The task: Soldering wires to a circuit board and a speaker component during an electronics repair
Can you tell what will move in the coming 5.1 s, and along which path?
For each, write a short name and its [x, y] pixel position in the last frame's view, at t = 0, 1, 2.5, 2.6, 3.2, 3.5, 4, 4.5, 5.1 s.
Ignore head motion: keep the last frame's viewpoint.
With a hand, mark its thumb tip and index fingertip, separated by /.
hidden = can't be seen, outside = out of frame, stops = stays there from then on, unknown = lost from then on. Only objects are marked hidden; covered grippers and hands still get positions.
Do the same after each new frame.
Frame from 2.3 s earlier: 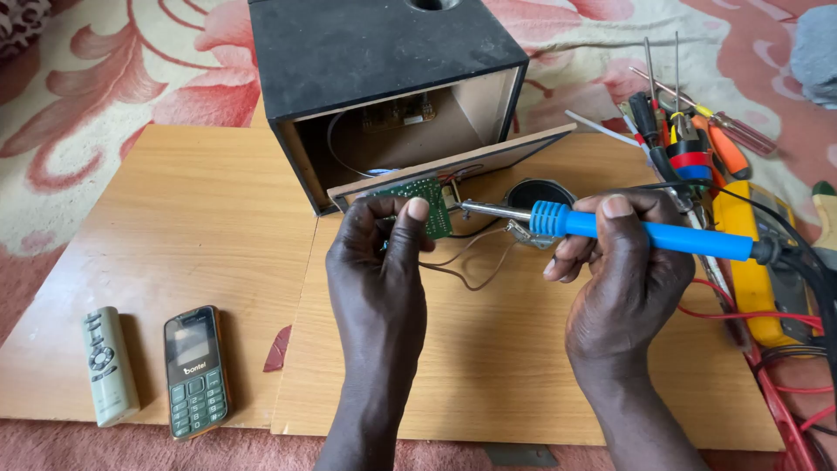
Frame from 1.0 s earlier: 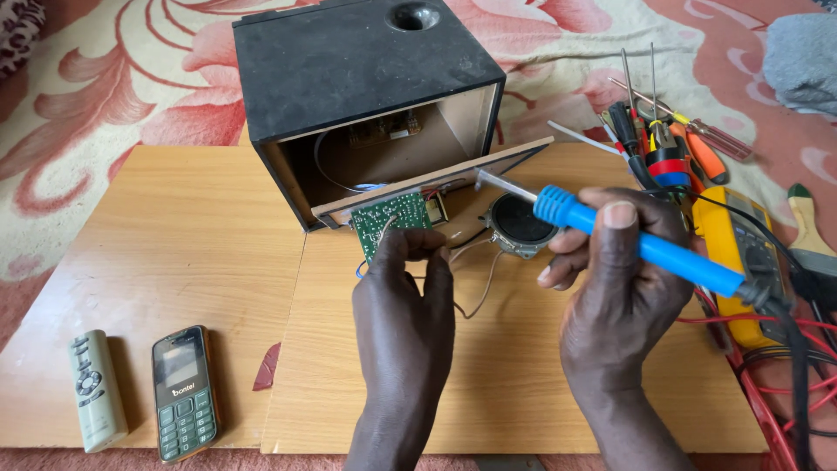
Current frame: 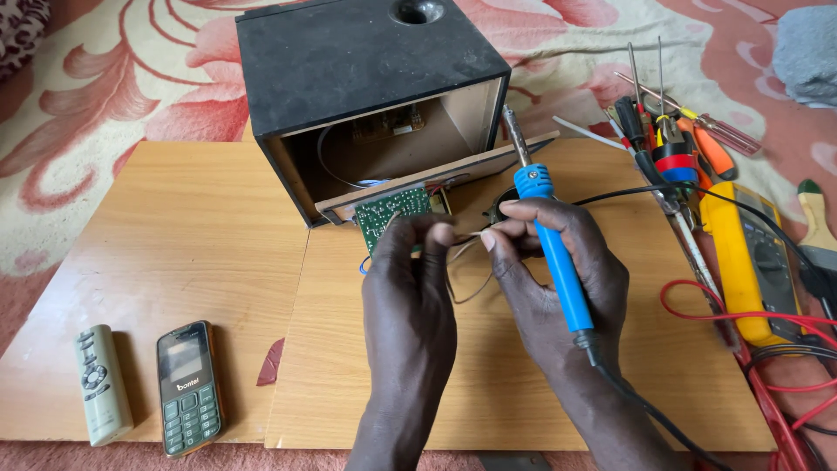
blue soldering iron: [551, 235] [542, 238] [552, 237] [550, 238] [555, 234] [578, 233] [663, 221] [653, 224] [648, 225]
thin brown wires: [464, 268] [462, 267] [473, 260] [475, 261] [487, 257] [484, 263] [478, 265] stops
left hand: [441, 223]/[452, 232] [416, 218]/[429, 235] [462, 232]/[459, 231] [466, 230]/[460, 233] [474, 232]/[469, 233] [465, 229]/[461, 240] stops
right hand: [488, 234]/[511, 207] [484, 239]/[500, 219] [492, 231]/[515, 208] [490, 231]/[513, 208] [495, 224]/[517, 202] [564, 216]/[563, 167] [695, 197]/[653, 221] [657, 200]/[644, 220] [649, 200]/[641, 219]

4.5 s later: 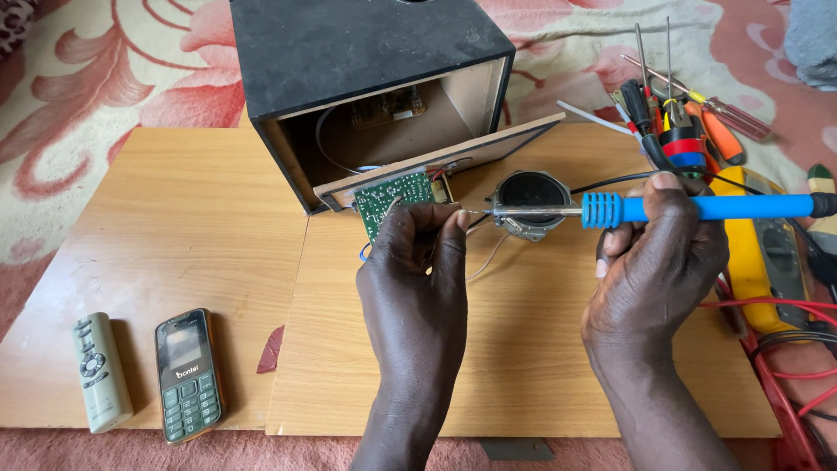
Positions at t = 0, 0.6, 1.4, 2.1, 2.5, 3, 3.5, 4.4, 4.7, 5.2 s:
left hand: [463, 214]/[459, 225] [462, 218]/[459, 226] [460, 216]/[460, 223] [466, 219]/[462, 220] [461, 217]/[460, 223] [462, 216]/[461, 225] [460, 216]/[461, 224] [462, 219]/[461, 221] [462, 218]/[461, 221] [443, 216]/[445, 224]
right hand: [666, 184]/[651, 204] [657, 183]/[649, 203] [656, 184]/[644, 203] [655, 186]/[643, 205] [660, 182]/[641, 205] [655, 185]/[641, 202] [651, 185]/[635, 212] [652, 187]/[638, 208] [652, 184]/[635, 212] [670, 183]/[645, 204]

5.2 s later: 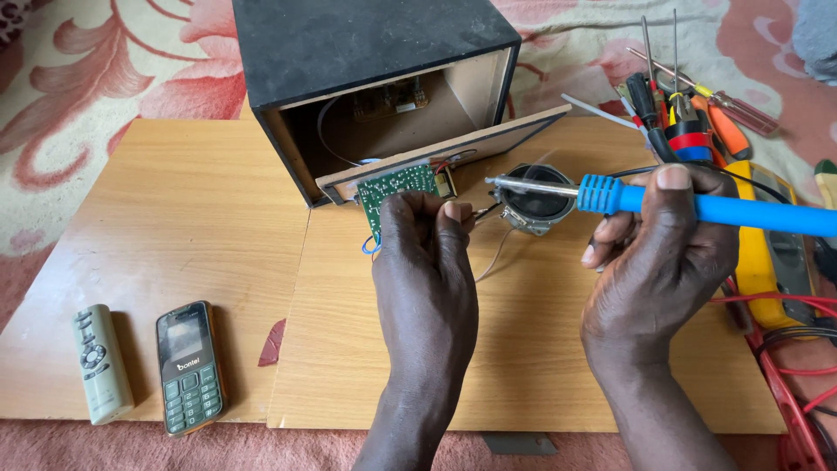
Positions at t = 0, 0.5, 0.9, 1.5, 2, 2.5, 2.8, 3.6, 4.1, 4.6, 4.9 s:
blue soldering iron: [660, 203] [612, 217] [591, 224] [582, 233] [577, 239] [584, 252] [607, 231] [594, 231] [587, 241] [572, 238] [565, 242]
thin brown wires: [485, 256] [493, 250] [491, 245] [482, 241] [469, 272] [444, 266] [444, 265] [449, 264] stops
left hand: [447, 207]/[449, 216] [463, 207]/[459, 217] [467, 208]/[460, 218] [446, 211]/[443, 216] [481, 247]/[490, 242] [393, 223]/[401, 226] [391, 219]/[399, 224] [397, 222]/[395, 229] [406, 210]/[402, 224] [401, 214]/[402, 225] [400, 221]/[404, 223]
right hand: [679, 173]/[653, 195] [570, 190]/[576, 178] [501, 211]/[557, 181] [500, 225]/[554, 187] [499, 237]/[551, 196] [559, 225]/[579, 214] [602, 210]/[595, 214] [588, 214]/[595, 220] [577, 219]/[586, 223] [557, 221]/[565, 218] [550, 229]/[558, 219]

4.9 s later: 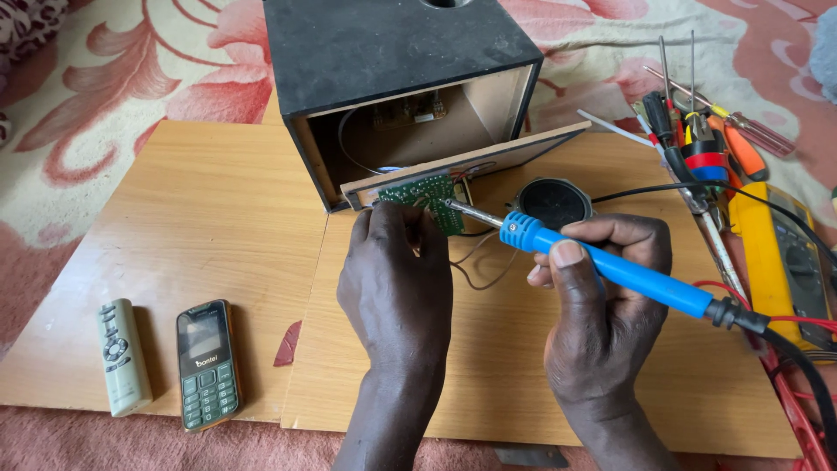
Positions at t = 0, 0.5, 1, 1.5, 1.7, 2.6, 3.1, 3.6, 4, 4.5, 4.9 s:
blue soldering iron: [586, 256] [570, 250] stops
right hand: [572, 244]/[579, 234] [558, 239]/[565, 232] [553, 241]/[561, 233] [552, 240]/[564, 233] [551, 239]/[563, 232] [550, 239]/[562, 233] [550, 241]/[563, 233] [553, 238]/[565, 232] stops

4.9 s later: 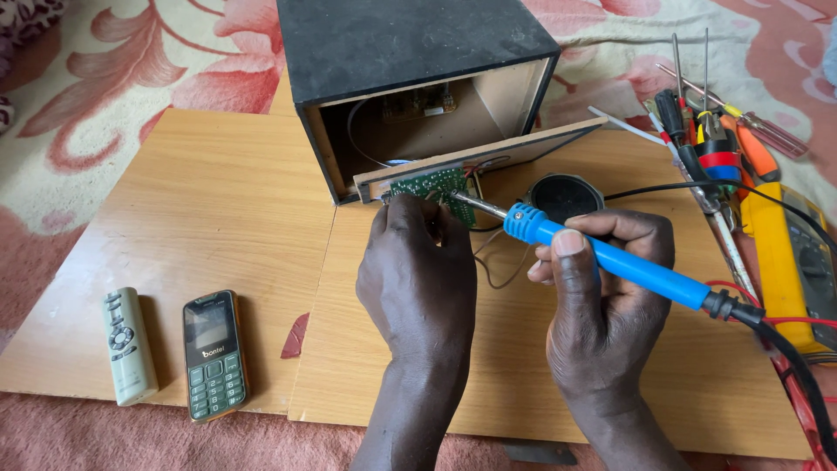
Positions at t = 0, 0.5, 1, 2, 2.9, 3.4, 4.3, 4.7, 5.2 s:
blue soldering iron: [586, 249] [584, 249] [585, 249] [594, 251] [643, 244] [658, 244] [795, 234] [789, 260] [743, 242]
thin brown wires: [489, 272] [489, 272] [490, 271] [489, 267] [472, 259] stops
left hand: [442, 212]/[437, 228] [443, 213]/[436, 229] [443, 212]/[436, 229] [424, 192]/[423, 221] [365, 167]/[385, 212] [365, 167]/[385, 212] [364, 167]/[385, 216] [363, 167]/[384, 218] [363, 167]/[382, 223]
right hand: [575, 235]/[585, 227] [572, 235]/[581, 228] [573, 234]/[583, 226] [591, 235]/[590, 229] [674, 223]/[644, 230] [687, 220]/[658, 237] [835, 232]/[778, 250] [832, 244]/[773, 256] [776, 239]/[735, 240]

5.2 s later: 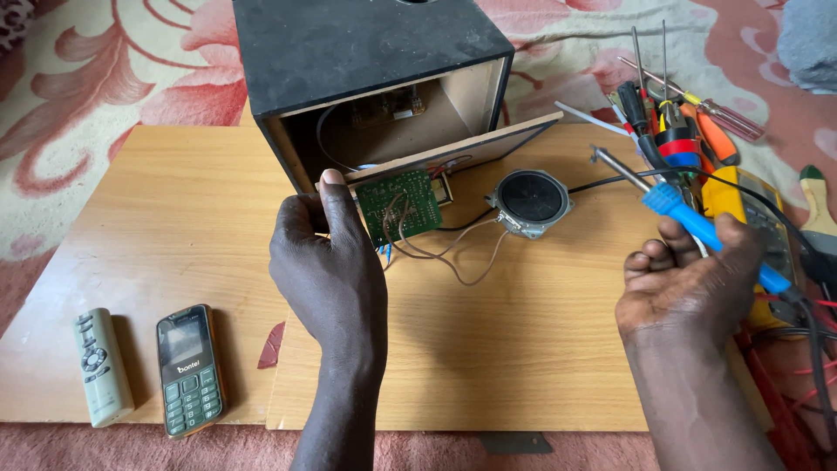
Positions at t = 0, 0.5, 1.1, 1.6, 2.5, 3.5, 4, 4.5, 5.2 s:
blue soldering iron: [700, 226] [687, 200] [673, 184] [663, 183] [656, 175] outside outside outside outside
left hand: [323, 175]/[348, 228] [324, 174]/[347, 227] [324, 175]/[351, 225] [325, 175]/[353, 223] [326, 172]/[354, 214] [474, 196]/[466, 240] [574, 225]/[553, 232] [625, 280]/[617, 286] [605, 302]/[595, 308]
right hand: [729, 221]/[692, 225] [730, 213]/[678, 191] [701, 191]/[676, 188] [701, 205]/[662, 184] [690, 197]/[658, 183] outside outside outside outside

